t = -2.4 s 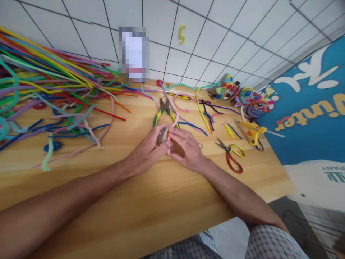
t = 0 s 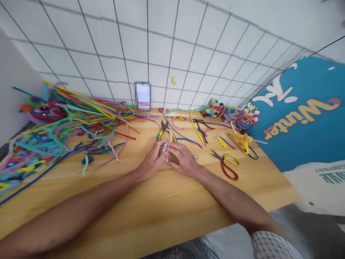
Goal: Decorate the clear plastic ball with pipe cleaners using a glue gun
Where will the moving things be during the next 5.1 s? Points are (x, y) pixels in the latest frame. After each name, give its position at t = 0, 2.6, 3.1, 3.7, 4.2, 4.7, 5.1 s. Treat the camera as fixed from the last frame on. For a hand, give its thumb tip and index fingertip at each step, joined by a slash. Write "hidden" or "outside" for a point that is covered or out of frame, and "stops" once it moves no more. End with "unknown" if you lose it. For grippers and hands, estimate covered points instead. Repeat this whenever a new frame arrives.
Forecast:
yellow glue gun: (243, 140) (194, 145) (190, 147) (192, 147) (193, 147) stops
right hand: (167, 161)/(165, 148) (188, 149)/(193, 152) (185, 152)/(191, 156) (187, 153)/(193, 158) (189, 154)/(194, 159) (191, 155)/(194, 158) (192, 155)/(194, 157)

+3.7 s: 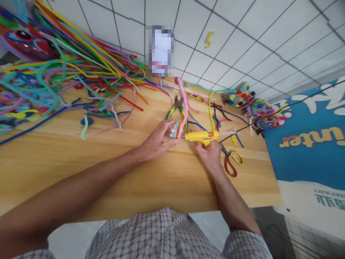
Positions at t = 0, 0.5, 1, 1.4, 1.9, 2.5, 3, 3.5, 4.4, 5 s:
yellow glue gun: (204, 137) (205, 137) (206, 138) (207, 138) (209, 138) (210, 138) (212, 138) (214, 138) hidden (258, 145)

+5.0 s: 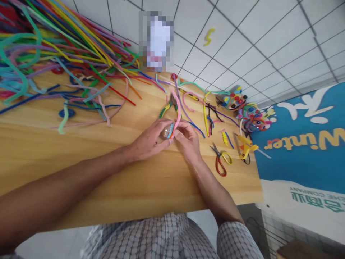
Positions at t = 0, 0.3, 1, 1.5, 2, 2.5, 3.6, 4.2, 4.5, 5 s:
left hand: (169, 140)/(177, 125) (170, 140)/(178, 125) (170, 140)/(176, 125) (168, 132)/(170, 120) (166, 137)/(171, 123) (167, 139)/(171, 124) (167, 142)/(177, 128) (167, 141)/(177, 129) (167, 140)/(175, 128) (164, 131)/(168, 120)
right hand: (173, 131)/(173, 127) (171, 132)/(173, 128) (171, 131)/(173, 126) (170, 140)/(175, 127) (165, 144)/(172, 126) (170, 141)/(170, 129) (175, 136)/(172, 136) (173, 134)/(173, 132) (172, 132)/(172, 130) (164, 141)/(170, 126)

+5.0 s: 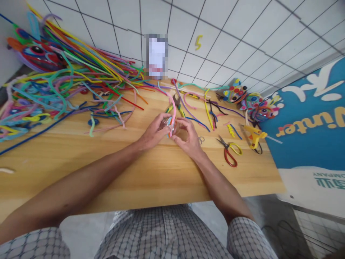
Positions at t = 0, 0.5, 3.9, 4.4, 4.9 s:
clear plastic ball with pipe cleaner stripes: (170, 126) (171, 127) (175, 116) (176, 114) (176, 112)
yellow glue gun: (254, 136) (254, 136) (209, 113) (210, 109) (199, 116)
left hand: (171, 127)/(172, 118) (172, 130)/(174, 118) (179, 120)/(179, 111) unknown
right hand: (171, 136)/(175, 122) (171, 136)/(173, 123) (204, 115)/(207, 119) (202, 111)/(206, 116) (191, 117)/(197, 122)

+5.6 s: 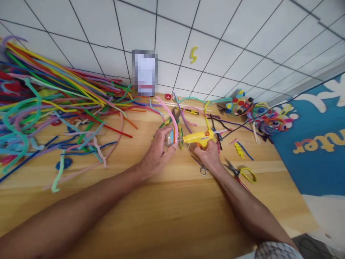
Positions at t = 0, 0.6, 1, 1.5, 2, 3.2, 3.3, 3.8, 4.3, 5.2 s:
yellow glue gun: (200, 138) (202, 138) (203, 138) (203, 138) (203, 138) (208, 138) (215, 134) (270, 139) (261, 146) (261, 146)
right hand: (192, 145)/(196, 146) (195, 144)/(197, 144) (195, 145)/(197, 144) (196, 145)/(197, 145) (196, 145)/(197, 146) (196, 144)/(201, 147) (202, 139)/(208, 143) (260, 140)/(264, 143) (250, 156)/(256, 154) (173, 135)/(175, 135)

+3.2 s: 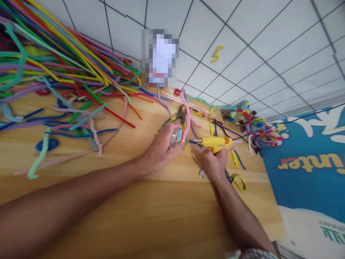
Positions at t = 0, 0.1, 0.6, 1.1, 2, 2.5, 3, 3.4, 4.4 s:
yellow glue gun: (217, 143) (224, 140) (265, 153) (256, 158) (267, 159) stops
right hand: (201, 146)/(205, 150) (209, 142)/(212, 148) (257, 152)/(258, 155) (245, 165)/(249, 165) (185, 134)/(183, 134) stops

